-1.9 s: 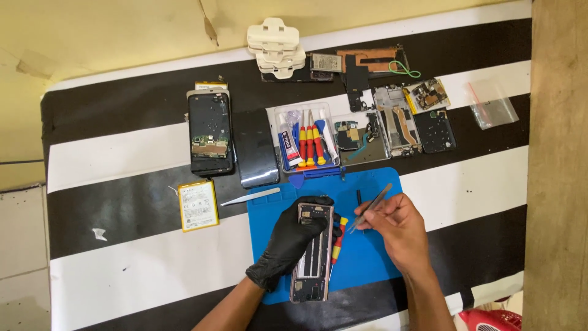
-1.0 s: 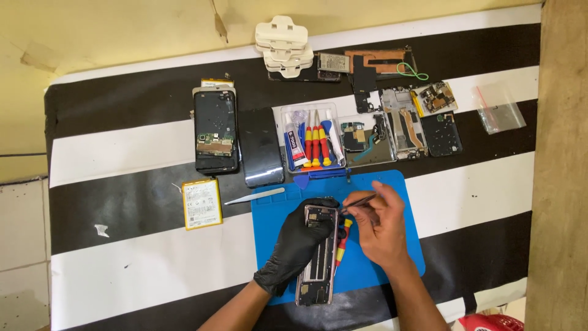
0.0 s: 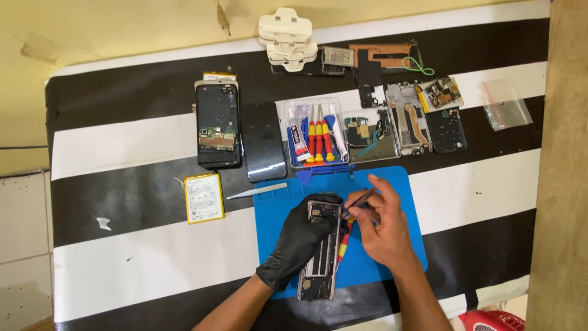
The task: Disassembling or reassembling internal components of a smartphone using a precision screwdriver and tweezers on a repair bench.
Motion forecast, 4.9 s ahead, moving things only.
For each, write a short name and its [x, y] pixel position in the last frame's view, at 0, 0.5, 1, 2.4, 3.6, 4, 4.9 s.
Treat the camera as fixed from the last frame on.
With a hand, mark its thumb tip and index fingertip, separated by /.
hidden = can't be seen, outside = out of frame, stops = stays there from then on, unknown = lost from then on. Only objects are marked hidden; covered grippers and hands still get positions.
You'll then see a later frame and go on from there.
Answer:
dark metal tweezers: [360, 200] [358, 203] [355, 215] [380, 221] [365, 222] [366, 229] [365, 249]
right hand: [357, 208]/[371, 178] [355, 212]/[365, 178] [347, 228]/[355, 190] [368, 233]/[397, 198] [357, 218]/[377, 214] [357, 227]/[378, 234] [356, 247]/[373, 249]

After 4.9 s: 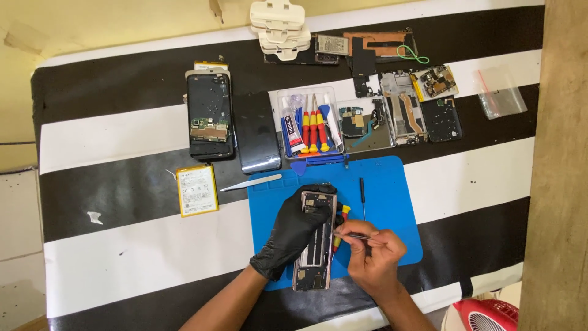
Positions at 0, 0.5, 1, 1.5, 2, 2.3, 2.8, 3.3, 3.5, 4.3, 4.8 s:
right hand: [351, 236]/[368, 237] [351, 236]/[374, 232] [357, 232]/[379, 236] [351, 237]/[376, 249] [354, 231]/[376, 234] [357, 233]/[377, 232] stops

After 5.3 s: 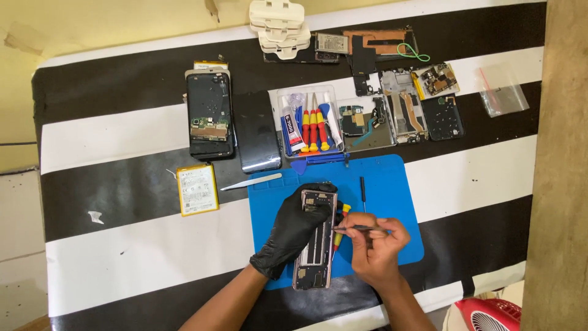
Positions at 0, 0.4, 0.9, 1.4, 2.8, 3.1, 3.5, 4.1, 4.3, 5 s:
dark metal tweezers: [363, 228] [357, 244] [360, 259] [357, 255] [359, 212] [362, 208] [364, 206] [366, 203] [363, 207] [365, 210]
right hand: [352, 231]/[374, 225] [350, 248]/[366, 241] [350, 265]/[369, 244] [347, 259]/[366, 239] [352, 208]/[371, 208] [352, 206]/[376, 202] [353, 202]/[376, 200] [353, 203]/[380, 195] [353, 206]/[376, 205] [353, 208]/[379, 208]

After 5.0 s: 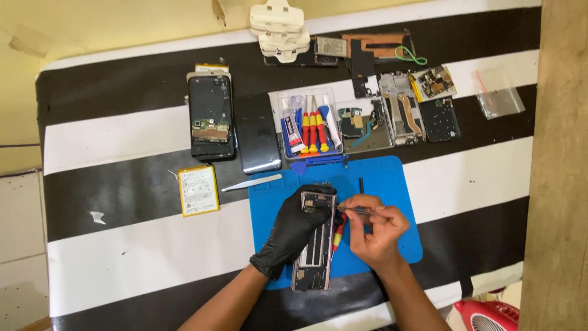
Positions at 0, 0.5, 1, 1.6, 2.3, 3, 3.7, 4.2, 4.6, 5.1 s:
dark metal tweezers: [363, 211] [365, 212] [365, 216] [368, 215] [370, 213] [361, 208] [361, 198] stops
right hand: [351, 210]/[377, 209] [353, 209]/[381, 213] [350, 210]/[377, 217] [354, 206]/[381, 215] [354, 205]/[378, 218] [351, 203]/[370, 208] [353, 194]/[369, 192] [352, 193]/[366, 191] [353, 193]/[370, 190] [355, 194]/[375, 193]

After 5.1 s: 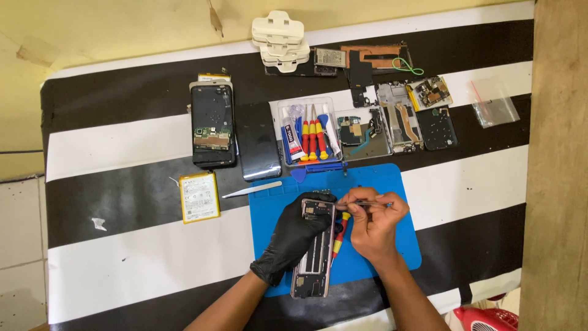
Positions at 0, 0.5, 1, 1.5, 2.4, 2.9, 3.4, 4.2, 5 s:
dark metal tweezers: [363, 204] [362, 207] [361, 203] [361, 199] [361, 205] [359, 203] [359, 204] [362, 209] [356, 225]
right hand: [354, 199]/[374, 198] [353, 203]/[369, 202] [352, 199]/[369, 199] [353, 197]/[369, 195] [351, 200]/[368, 198] [351, 197]/[367, 199] [349, 198]/[365, 197] [353, 204]/[368, 203] [349, 218]/[361, 218]

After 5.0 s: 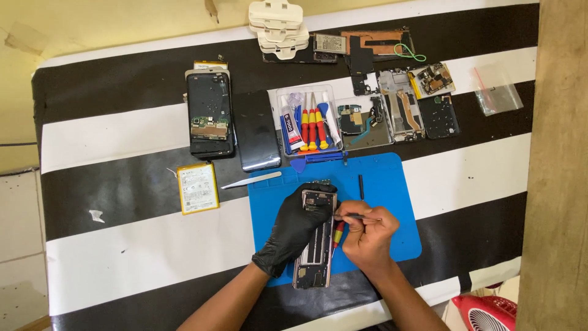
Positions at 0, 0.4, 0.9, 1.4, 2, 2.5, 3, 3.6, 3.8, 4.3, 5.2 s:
opened pink-framed smartphone: [314, 239] [315, 239] [314, 239] [315, 238] [327, 273] [324, 267] [316, 253] [310, 243] stops
dark metal tweezers: [357, 217] [359, 222] [366, 210] [368, 211] [396, 205] [393, 205] [399, 207] [384, 194] [379, 190] stops
small black precision screwdriver: [361, 190] [361, 190] [361, 190] [361, 190] [361, 190] [361, 190] [361, 190] [366, 180] [368, 189] [341, 193] [341, 196]
left hand: [329, 204]/[331, 186] [332, 203]/[332, 190] [331, 205]/[331, 190] [330, 205]/[331, 187] [349, 254]/[351, 221] [348, 237]/[343, 210] unknown
right hand: [349, 210]/[362, 210] [352, 221]/[368, 220] [354, 212]/[376, 206] [355, 214]/[380, 207] [385, 208]/[412, 201] [381, 208]/[407, 196] [392, 209]/[414, 174] [362, 194]/[367, 174] [363, 198]/[365, 167] [343, 204]/[345, 184] [344, 205]/[345, 188]

